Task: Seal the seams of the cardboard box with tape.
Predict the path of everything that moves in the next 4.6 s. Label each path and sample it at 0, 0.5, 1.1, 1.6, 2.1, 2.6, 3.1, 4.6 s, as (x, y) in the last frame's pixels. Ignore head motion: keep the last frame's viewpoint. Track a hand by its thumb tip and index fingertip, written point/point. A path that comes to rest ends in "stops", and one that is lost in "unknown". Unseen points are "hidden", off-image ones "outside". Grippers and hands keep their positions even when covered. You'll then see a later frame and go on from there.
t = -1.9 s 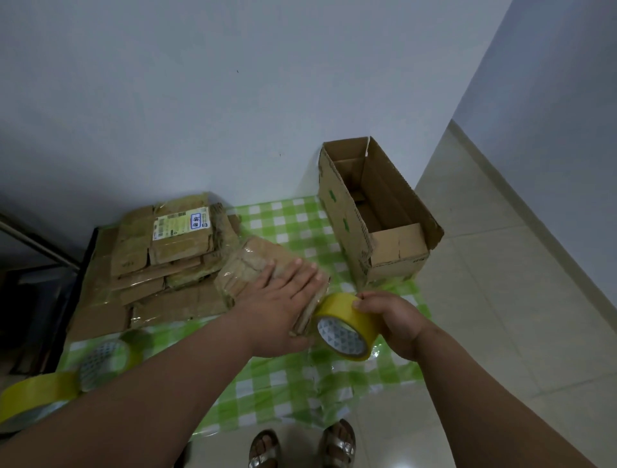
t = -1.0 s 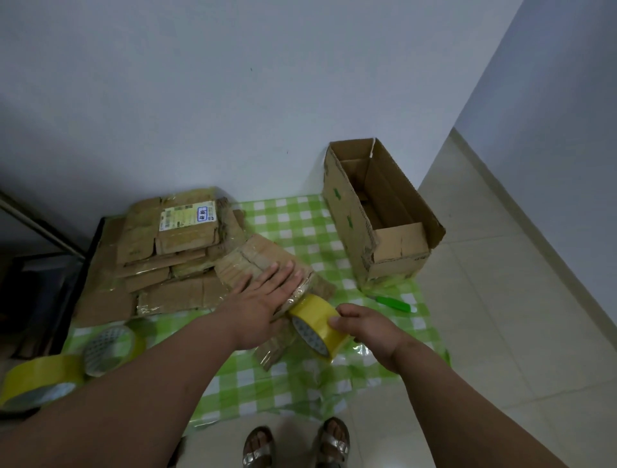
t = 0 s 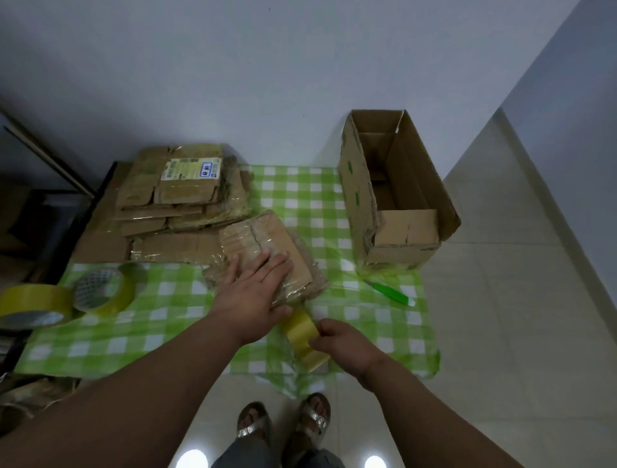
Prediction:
green utility knife: (390, 293) (390, 293) (390, 293) (378, 303) (345, 301) (323, 311) (312, 310) (342, 308)
left hand: (293, 304)/(290, 255) (289, 295)/(289, 253) (290, 298)/(289, 255) (282, 306)/(235, 308) (284, 312)/(279, 316) (294, 323)/(289, 309) (289, 317)/(290, 311) (287, 322)/(292, 319)
right hand: (309, 341)/(308, 343) (308, 334)/(318, 351) (355, 312)/(349, 305) (386, 311)/(381, 296) (338, 304)/(330, 290) (314, 311)/(303, 299) (305, 307)/(301, 303) (347, 313)/(339, 296)

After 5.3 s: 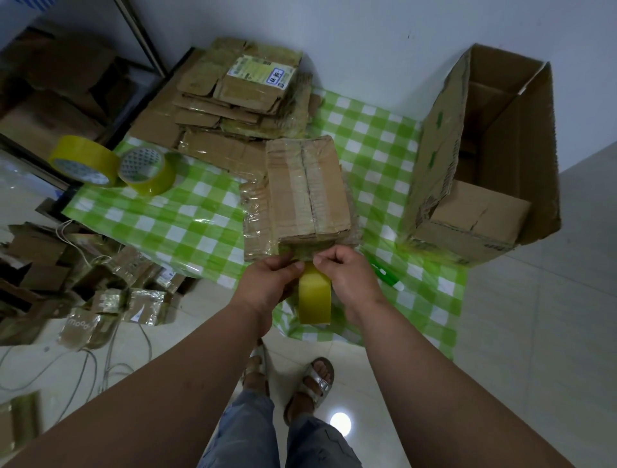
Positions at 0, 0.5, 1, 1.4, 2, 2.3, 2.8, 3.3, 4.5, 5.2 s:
small taped cardboard box: (308, 192) (306, 191) (306, 188) (291, 201) (279, 200) (269, 208) stops
yellow tape roll: (314, 294) (319, 298) (339, 274) (328, 294) (329, 288) (328, 284) (324, 247) (328, 234) (372, 258) (362, 263)
left hand: (303, 263)/(297, 251) (300, 251)/(301, 206) (298, 241)/(298, 201) (265, 251)/(277, 213) (284, 230)/(290, 207) (309, 243)/(301, 238) (285, 201)/(275, 210) (243, 187)/(233, 194) (210, 224)/(200, 236) (218, 238)/(211, 249)
right hand: (313, 258)/(314, 260) (316, 262)/(319, 267) (338, 237)/(338, 243) (321, 251)/(325, 254) (318, 242)/(322, 245) (311, 228)/(312, 229) (334, 205)/(332, 198) (319, 222)/(344, 237) (355, 227)/(370, 248) (347, 234)/(362, 252)

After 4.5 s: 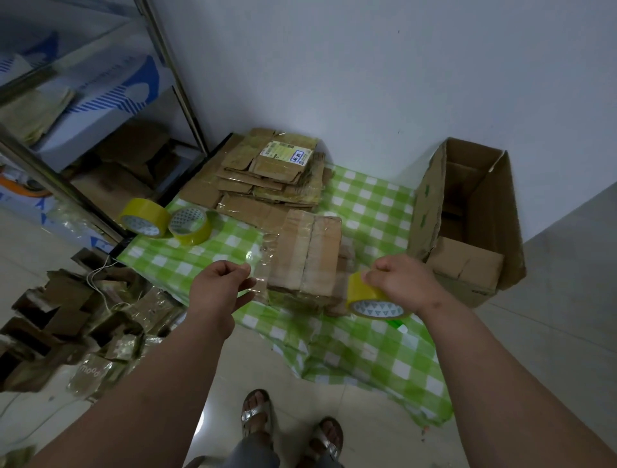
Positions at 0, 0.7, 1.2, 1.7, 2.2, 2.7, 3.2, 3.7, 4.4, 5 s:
small taped cardboard box: (305, 256) (305, 256) (301, 250) (303, 251) (299, 251) (299, 248) (294, 247) (296, 247) (303, 254) (324, 254)
yellow tape roll: (376, 297) (368, 302) (343, 299) (342, 297) (338, 295) (338, 294) (337, 293) (337, 292) (337, 301) (324, 346)
left hand: (247, 267)/(240, 276) (250, 280)/(245, 288) (261, 282)/(258, 297) (259, 282)/(270, 278) (285, 290)/(270, 266) (284, 285)/(266, 252) (277, 287)/(264, 261) (269, 288)/(270, 268) (263, 281)/(265, 262) (292, 237)/(304, 228)
right hand: (361, 271)/(375, 288) (355, 278)/(368, 293) (341, 284)/(338, 285) (332, 294)/(330, 288) (316, 297)/(332, 289) (307, 292)/(329, 286) (310, 295)/(331, 291) (314, 297)/(334, 292) (318, 309)/(332, 303) (309, 311)/(329, 315)

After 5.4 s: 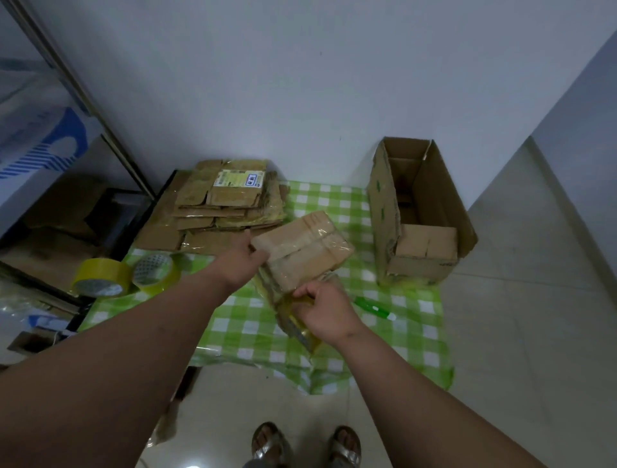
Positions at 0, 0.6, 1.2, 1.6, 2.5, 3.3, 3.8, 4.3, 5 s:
small taped cardboard box: (301, 253) (274, 248) (270, 240) stops
yellow tape roll: (300, 326) (270, 316) (253, 304) (257, 306) (271, 317) stops
green utility knife: (373, 308) (373, 308) (373, 308) (373, 308) (373, 308) (354, 313) (285, 290) (265, 287) (307, 288)
left hand: (267, 249)/(248, 228) (241, 259)/(236, 235) (254, 279)/(240, 237) (254, 277)/(238, 237) (252, 294)/(230, 246) (248, 297)/(233, 247) (248, 294)/(238, 244) stops
right hand: (293, 304)/(288, 296) (274, 312)/(284, 295) (243, 305)/(255, 314) (257, 312)/(262, 318) (282, 308)/(284, 316) (359, 313)/(359, 306) (283, 289)/(281, 285) (268, 284)/(268, 283) (308, 288)/(306, 282)

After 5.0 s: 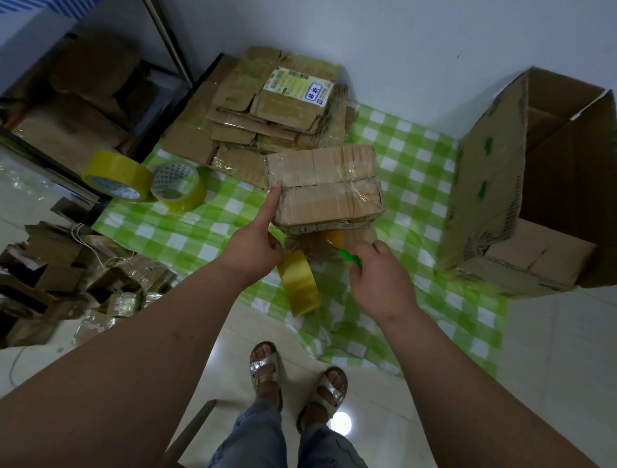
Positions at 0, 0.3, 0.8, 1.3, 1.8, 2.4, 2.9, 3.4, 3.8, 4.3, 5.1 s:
small taped cardboard box: (325, 188) (326, 189) (326, 189) (324, 188) (325, 187) (327, 185) (306, 196) (320, 195) stops
yellow tape roll: (298, 283) (298, 284) (299, 285) (299, 287) (318, 281) (359, 251) (353, 286) (352, 283) (369, 291) (383, 265) (377, 267)
green utility knife: (349, 257) (360, 271) (375, 268) stops
left hand: (279, 248)/(278, 178) (280, 248)/(280, 179) (281, 249)/(280, 180) (285, 241)/(278, 179) (290, 228)/(278, 181) (277, 224)/(279, 177) (236, 217)/(255, 175) (341, 213)/(333, 184) (377, 239)/(367, 238) (376, 205)/(375, 212) (386, 168)/(386, 168)
right hand: (352, 259)/(351, 250) (359, 279)/(358, 260) (296, 249)/(296, 246) (293, 252)/(295, 250) (324, 250)/(327, 252) (369, 216)/(374, 218) (360, 246)/(366, 247) (364, 241)/(369, 246) (374, 239)/(378, 245) (386, 275)/(380, 269) (377, 268)/(373, 276)

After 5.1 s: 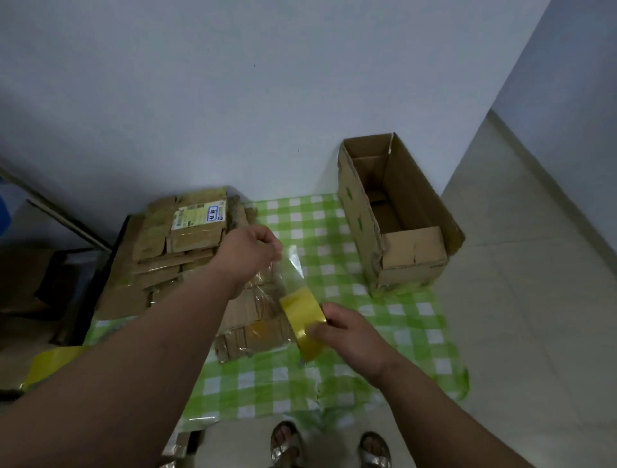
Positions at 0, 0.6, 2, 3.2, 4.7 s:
yellow tape roll: (305, 323) (300, 353) (291, 336) hidden (295, 332)
left hand: (278, 249)/(276, 250) (269, 236)/(266, 238) (274, 253)/(277, 257) (282, 259)/(291, 257) (286, 266)/(278, 245)
right hand: (305, 324)/(305, 332) (295, 340)/(308, 353) (290, 332)/(298, 341) (284, 299)/(298, 276) (298, 329)/(301, 335)

